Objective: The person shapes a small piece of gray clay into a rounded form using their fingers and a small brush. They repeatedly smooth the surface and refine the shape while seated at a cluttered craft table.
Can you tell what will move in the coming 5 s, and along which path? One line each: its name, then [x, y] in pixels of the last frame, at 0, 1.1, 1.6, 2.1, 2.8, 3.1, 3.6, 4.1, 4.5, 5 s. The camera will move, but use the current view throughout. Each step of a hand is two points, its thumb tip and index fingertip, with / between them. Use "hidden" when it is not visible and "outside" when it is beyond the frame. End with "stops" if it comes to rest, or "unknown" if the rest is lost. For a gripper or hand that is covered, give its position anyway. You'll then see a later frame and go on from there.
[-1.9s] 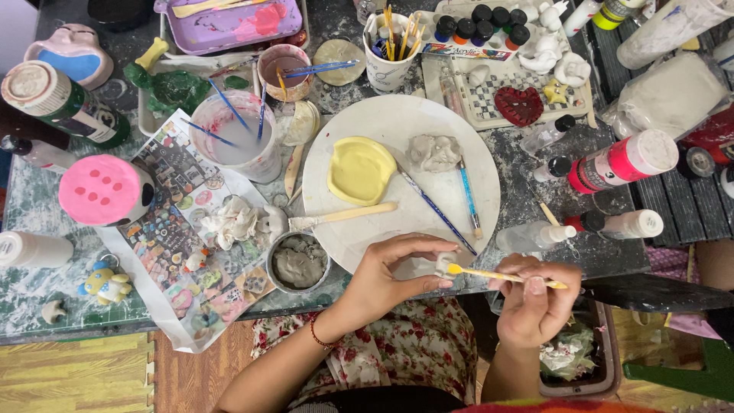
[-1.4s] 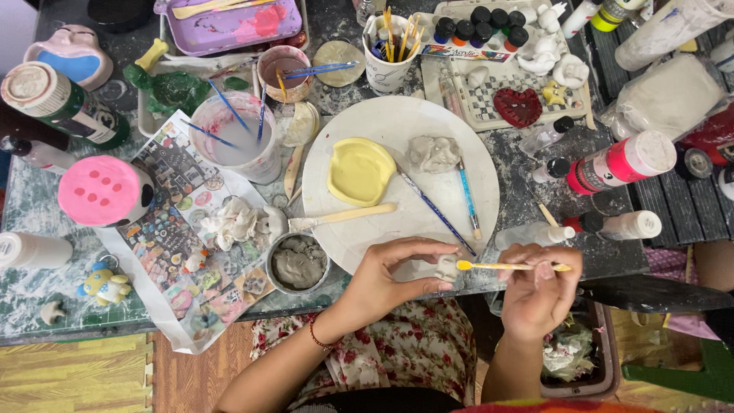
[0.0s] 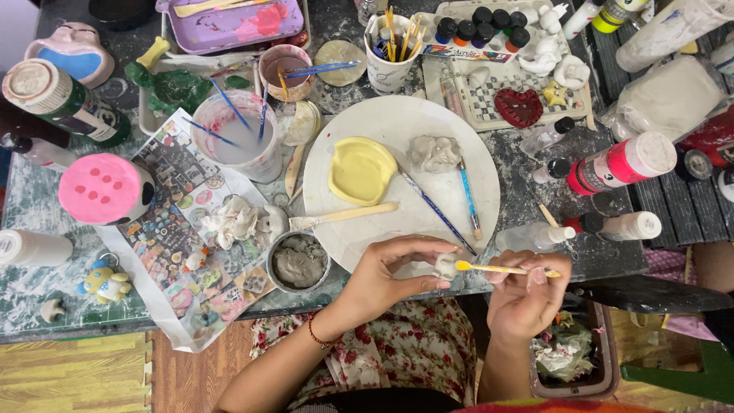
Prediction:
small yellow paintbrush: [508, 270] [507, 275] [514, 276] [515, 273] [515, 270] [522, 270] [523, 266] [514, 293] [502, 287] [507, 280]
left hand: [443, 289]/[453, 249] [446, 292]/[453, 253] [446, 292]/[454, 252] [447, 282]/[452, 250] [446, 283]/[456, 249] [446, 283]/[457, 250] [445, 285]/[456, 252] [445, 287]/[443, 233] [446, 289]/[445, 237] [445, 290]/[445, 240]
right hand: [540, 271]/[534, 264] [535, 272]/[533, 268] [543, 276]/[543, 272] [541, 278]/[547, 266] [541, 271]/[548, 263] [549, 270]/[554, 262] [550, 264]/[554, 256] [542, 302]/[547, 293] [533, 297]/[536, 286] [536, 281]/[535, 278]

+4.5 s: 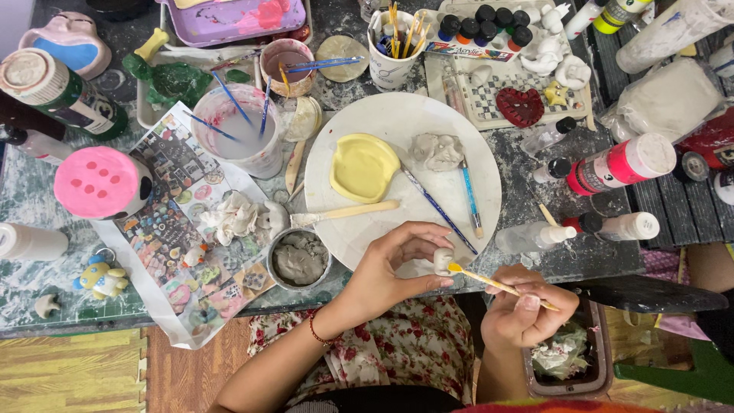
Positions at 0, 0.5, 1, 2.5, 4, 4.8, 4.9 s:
small yellow paintbrush: [503, 287] [508, 280] [503, 275] [526, 272] [489, 298] [504, 257] [501, 255]
right hand: [534, 297]/[537, 286] [537, 282]/[536, 278] [533, 276]/[532, 273] [539, 276]/[560, 267] [503, 305]/[492, 301] [518, 291]/[516, 272] [516, 287]/[512, 267]

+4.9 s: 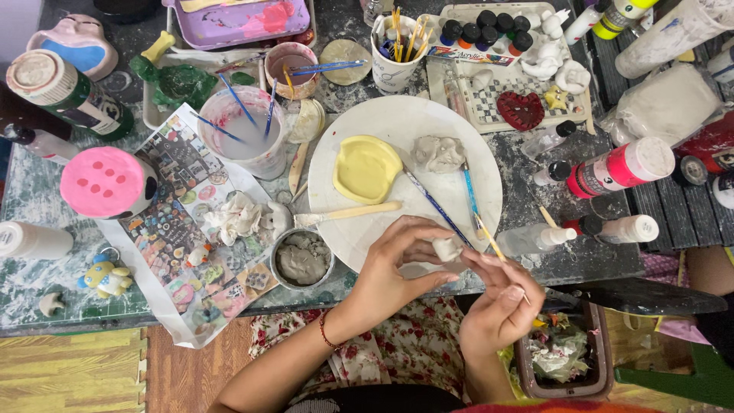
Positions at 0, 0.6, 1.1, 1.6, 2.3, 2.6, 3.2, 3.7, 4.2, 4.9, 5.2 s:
small yellow paintbrush: [501, 256] [505, 296] [488, 299] [485, 300] [488, 303] [488, 303] [478, 299] [474, 310] [475, 302] [474, 310] [474, 317]
left hand: [451, 279]/[450, 234] [441, 266]/[450, 230] [439, 270]/[451, 241] [437, 270]/[450, 242] [439, 273]/[451, 244] [440, 271]/[452, 239] [436, 264]/[449, 233] stops
right hand: [516, 287]/[512, 267] [514, 303]/[533, 302] [494, 311]/[515, 306] [492, 315]/[511, 310] [495, 316]/[515, 313] [497, 317]/[515, 314] [492, 313]/[512, 310] [476, 326]/[492, 319] [476, 317]/[498, 314] [475, 323]/[483, 314] [477, 325]/[487, 319]

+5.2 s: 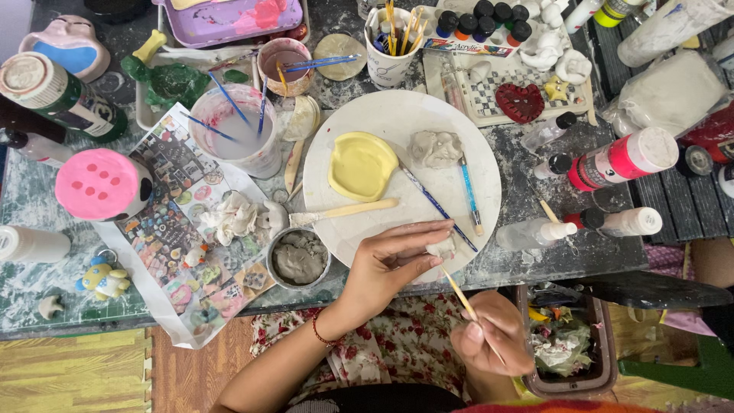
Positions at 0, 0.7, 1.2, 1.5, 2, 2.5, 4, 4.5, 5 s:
small gray clay piece: [440, 248] [441, 247] [442, 247] [443, 248] [445, 253] [434, 258] [436, 261] [443, 263] [446, 260]
small yellow paintbrush: [474, 315] [472, 304] [475, 309] [477, 307] [523, 295] [519, 269] [517, 278] [524, 285] [517, 278]
left hand: [434, 262]/[447, 234] [434, 262]/[447, 234] [435, 262]/[448, 233] [435, 263]/[448, 234] [438, 267]/[439, 229] [426, 243]/[451, 250] [426, 249]/[454, 252] [432, 253]/[457, 248] [438, 266]/[457, 247]
right hand: [477, 324]/[487, 318] [472, 316]/[492, 321] [479, 324]/[501, 327] [484, 322]/[503, 324] [527, 302]/[542, 301] [533, 274]/[534, 266] [530, 281]/[540, 274] [537, 287]/[548, 280] [528, 279]/[543, 271]

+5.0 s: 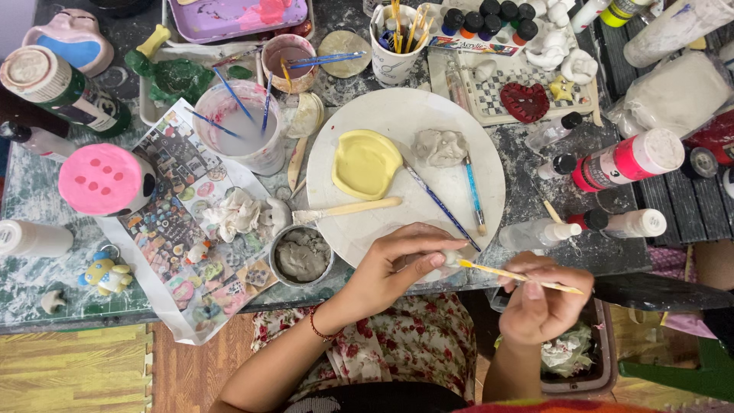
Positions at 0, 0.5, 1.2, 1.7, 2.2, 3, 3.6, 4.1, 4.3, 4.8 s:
small yellow paintbrush: [521, 278] [516, 274] [526, 280] [518, 273] [516, 257] [516, 254] [512, 250] [538, 266] [545, 281] [513, 292]
left hand: [441, 264]/[460, 245] [441, 264]/[444, 215] [440, 263]/[443, 219] [440, 264]/[447, 222] [434, 263]/[463, 251] [434, 264]/[460, 252] [436, 266]/[459, 253] [434, 266]/[457, 247] [435, 268]/[458, 244] [436, 278]/[458, 234]
right hand: [531, 278]/[547, 271] [528, 278]/[543, 270] [538, 280]/[555, 276] [531, 274]/[546, 267] [533, 260]/[535, 254] [533, 253]/[537, 249] [534, 248]/[531, 248] [558, 259]/[556, 256] [557, 279]/[547, 273] [453, 281]/[468, 260]

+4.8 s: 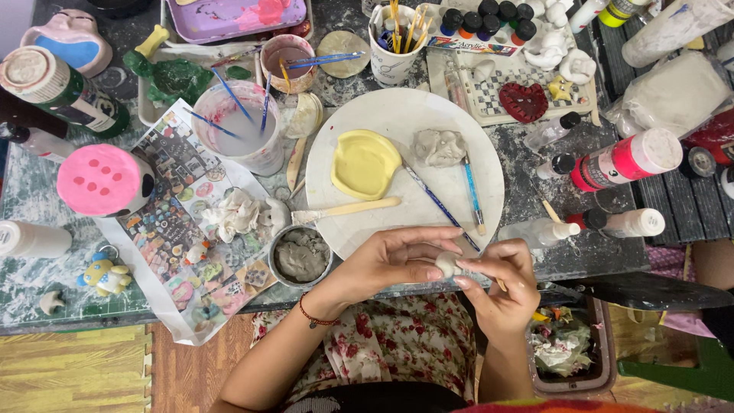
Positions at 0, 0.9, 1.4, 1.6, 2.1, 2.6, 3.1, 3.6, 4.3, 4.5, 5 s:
small gray clay piece: [448, 265] [451, 245] stops
small yellow paintbrush: [513, 291] [515, 226] [464, 195] stops
clear spray bottle with white nozzle: [537, 234] [537, 234] [537, 234] [537, 234] [539, 279] [507, 312] [517, 305] [536, 240] stops
left hand: [435, 277]/[457, 233] [439, 267]/[430, 199] [433, 244]/[444, 213] [437, 244]/[447, 215] [440, 245]/[453, 224] [442, 247]/[455, 226] [440, 248]/[456, 227] [444, 265]/[449, 226] [445, 267]/[450, 226] [445, 267]/[449, 225] [441, 259]/[448, 224]
right hand: [453, 280]/[468, 260] [521, 244]/[510, 209] [529, 226]/[570, 213] [512, 228]/[596, 224] [542, 270]/[589, 243] [491, 301]/[519, 286] [507, 299]/[545, 284] [525, 241]/[586, 234] [466, 290]/[463, 251] [473, 300]/[464, 254] [467, 304]/[459, 256]

